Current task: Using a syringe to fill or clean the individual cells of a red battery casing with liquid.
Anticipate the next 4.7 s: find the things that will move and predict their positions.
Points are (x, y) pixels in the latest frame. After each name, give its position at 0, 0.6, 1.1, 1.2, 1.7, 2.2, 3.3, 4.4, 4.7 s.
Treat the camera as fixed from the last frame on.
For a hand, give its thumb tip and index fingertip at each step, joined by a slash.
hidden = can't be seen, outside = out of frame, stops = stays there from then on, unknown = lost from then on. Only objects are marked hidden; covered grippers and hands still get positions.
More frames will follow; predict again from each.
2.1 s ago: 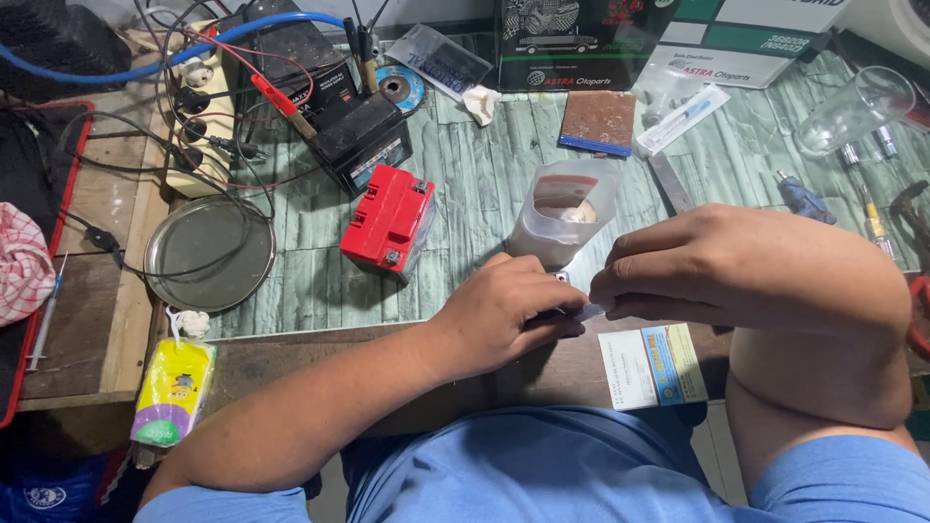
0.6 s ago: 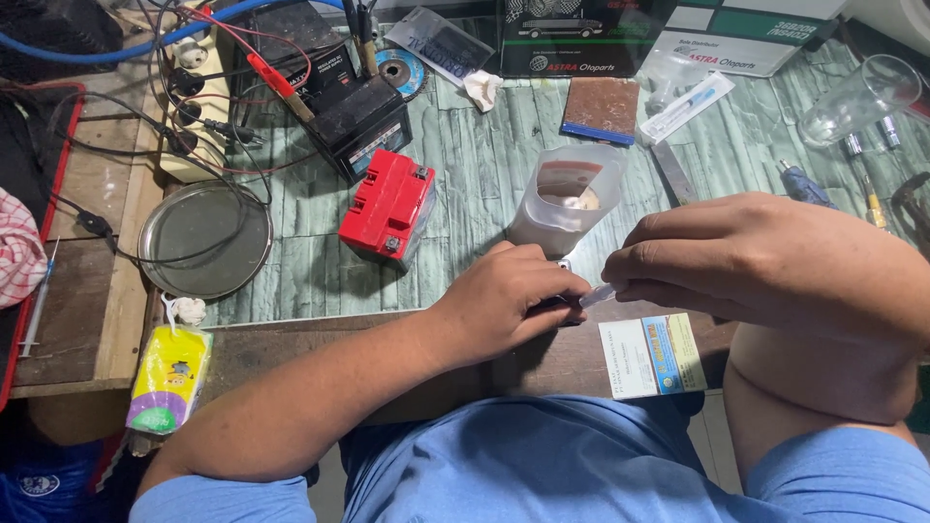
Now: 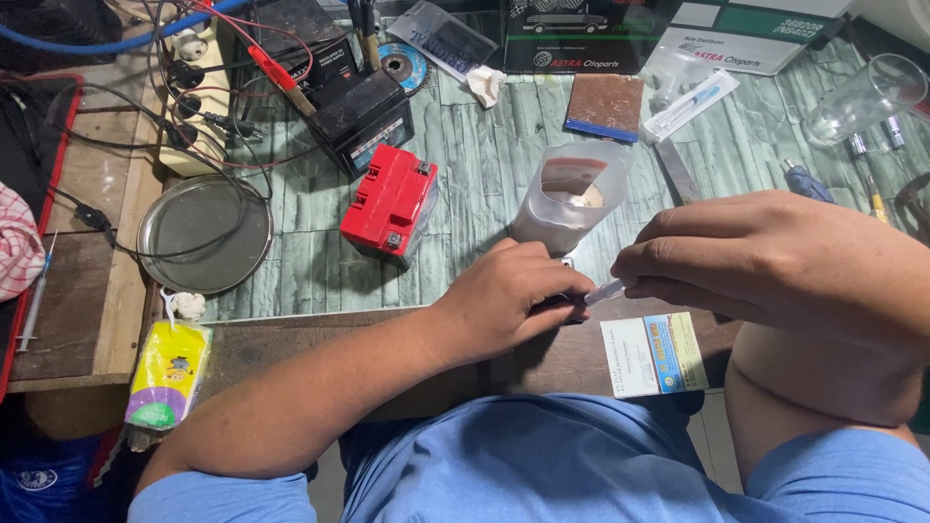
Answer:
clear syringe with blue needle hub: (604, 292) (602, 296) (601, 299) (603, 301) (653, 281) (700, 126) (652, 142) (716, 223) (720, 242)
left hand: (576, 316)/(588, 296) (575, 316)/(595, 273) (574, 321)/(587, 273) (583, 332)/(587, 265) (587, 337)/(572, 266) (581, 324)/(553, 272) (580, 320)/(558, 277) (575, 305)/(558, 273) (573, 305)/(559, 274)
right hand: (652, 298)/(622, 271) (635, 307)/(614, 288) (621, 313)/(590, 302) (624, 311)/(585, 305) (701, 277)/(646, 270) (805, 86)/(747, 52) (698, 125)/(685, 76) (785, 235)/(766, 203) (782, 252)/(755, 232)

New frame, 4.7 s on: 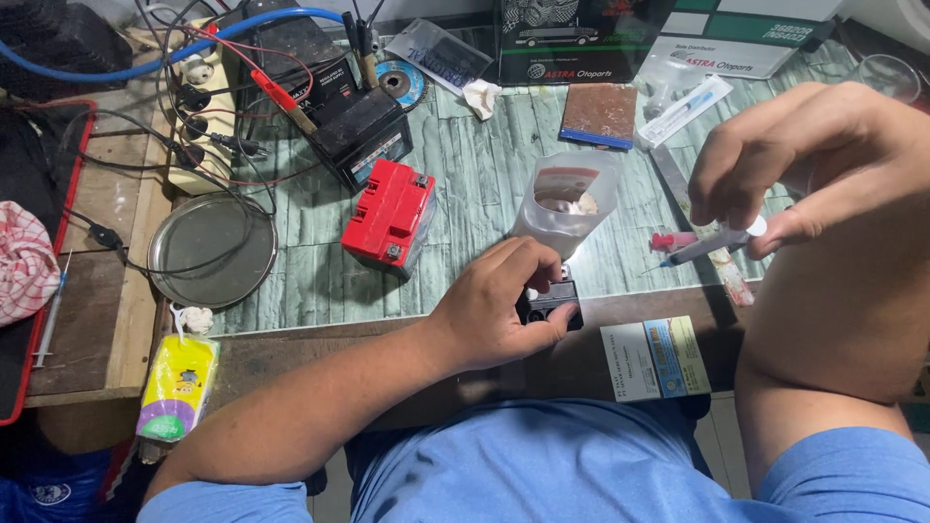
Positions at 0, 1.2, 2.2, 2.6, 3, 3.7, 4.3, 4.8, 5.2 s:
clear syringe with blue needle hub: (708, 245) (693, 268) (650, 287) (639, 291) (609, 293) (579, 261) (573, 255) stops
left hand: (568, 310)/(553, 280) (568, 308)/(555, 284) (571, 308)/(557, 291) (576, 308)/(558, 293) (581, 337)/(561, 304) (570, 311)/(565, 298) (563, 306)/(562, 294) stops
right hand: (767, 254)/(741, 235) (738, 279)/(719, 262) (691, 281)/(662, 260) (671, 286)/(650, 268) (621, 280)/(605, 262) (583, 265)/(577, 237) (585, 269)/(563, 223) (577, 258)/(562, 245) (584, 250)/(549, 220)

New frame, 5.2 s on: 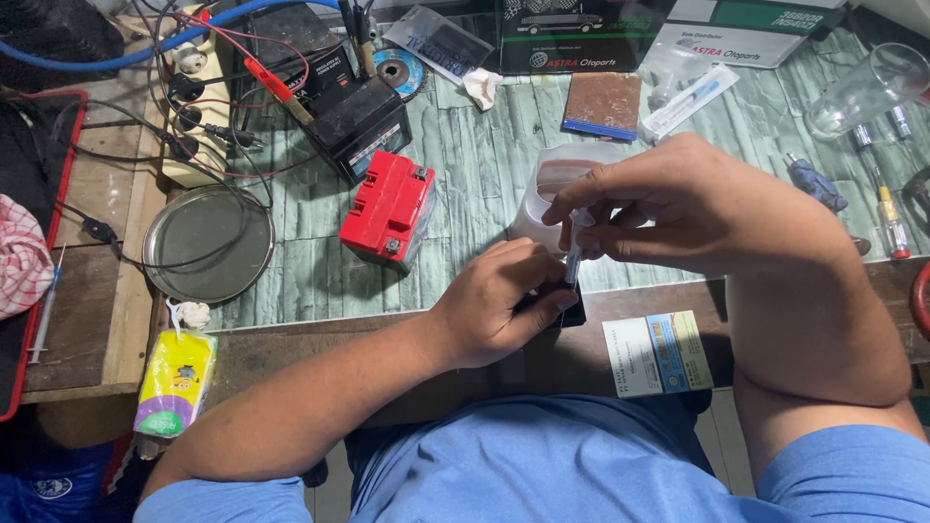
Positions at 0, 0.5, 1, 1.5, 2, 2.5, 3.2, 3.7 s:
left hand: (567, 298)/(562, 285) (570, 300)/(560, 287) (568, 299)/(566, 282) (570, 300)/(561, 286) (568, 300)/(566, 287) (568, 302)/(557, 292) (568, 301)/(561, 291) (561, 290)/(542, 293)
right hand: (589, 244)/(553, 214) (584, 256)/(572, 245) (596, 244)/(574, 244) (583, 244)/(566, 232) (587, 250)/(573, 234) (579, 254)/(573, 236) (583, 240)/(553, 220) (910, 60)/(689, 178)

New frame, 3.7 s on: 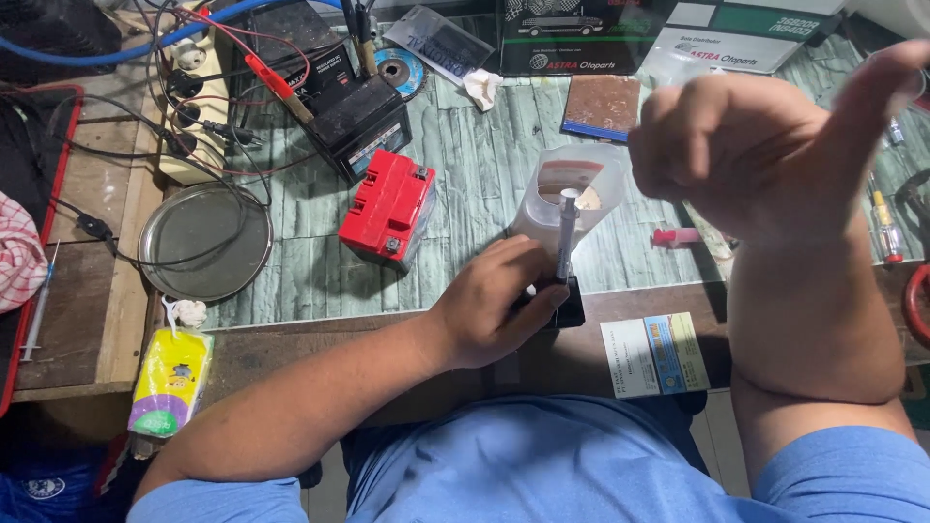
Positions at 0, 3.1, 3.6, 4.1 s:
clear syringe with blue needle hub: (565, 237) (626, 252) (642, 241) (626, 254)
right hand: (913, 63)/(691, 178) (643, 257)/(676, 165) (657, 249)/(679, 194) (639, 251)/(659, 225)

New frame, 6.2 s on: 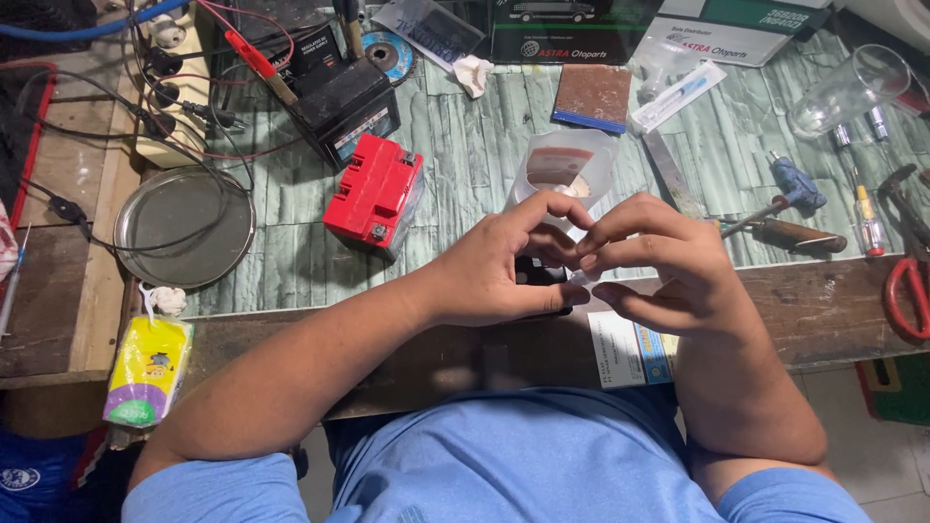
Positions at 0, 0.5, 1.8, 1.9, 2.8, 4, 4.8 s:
left hand: (583, 299)/(588, 227) (577, 290)/(589, 272) (579, 289)/(593, 289) (578, 288)/(595, 286) (582, 294)/(599, 278) (573, 272)/(583, 285) (573, 267)/(602, 267)
right hand: (587, 282)/(585, 272) (584, 278)/(585, 264) (589, 272)/(587, 264) (591, 272)/(589, 264) (585, 273)/(587, 265) (589, 262)/(584, 255) (589, 257)/(586, 247)

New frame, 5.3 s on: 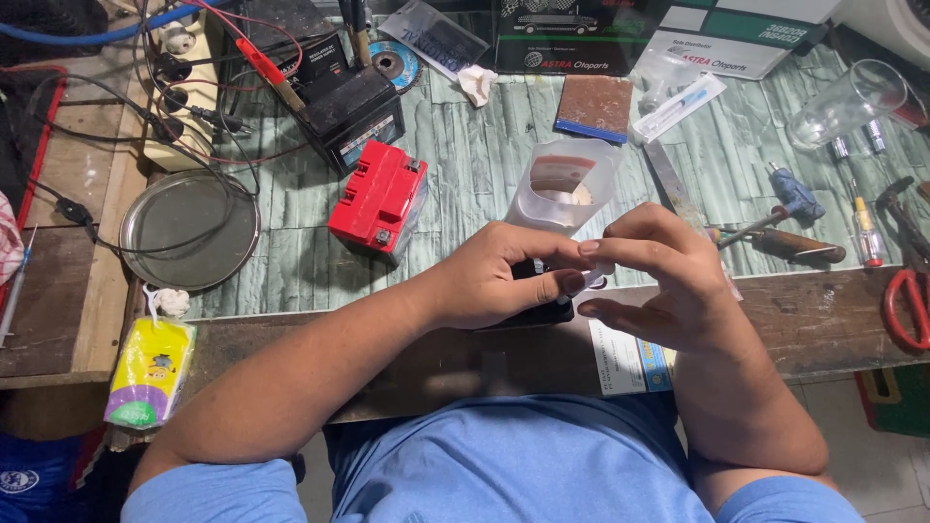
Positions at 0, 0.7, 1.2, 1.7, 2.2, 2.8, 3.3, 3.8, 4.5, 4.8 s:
clear syringe with blue needle hub: (593, 275) (588, 278) (734, 198) (660, 140) (650, 155) (645, 159) (637, 164) (639, 161) (624, 259) (600, 267)
left hand: (581, 275)/(605, 264) (554, 248)/(548, 250) (547, 229)/(521, 246) (562, 257)/(520, 266) (564, 258)/(521, 270) (564, 259)/(522, 270) (561, 254)/(520, 266) (561, 255)/(522, 267) (557, 247)/(528, 263) (561, 252)/(530, 267)
right hand: (580, 294)/(586, 251) (580, 296)/(579, 243) (752, 197)/(864, 134) (673, 132)/(736, 92) (663, 146)/(704, 113) (670, 147)/(698, 120) (668, 150)/(683, 135) (672, 142)/(690, 127) (649, 259)/(655, 224) (615, 272)/(610, 244)

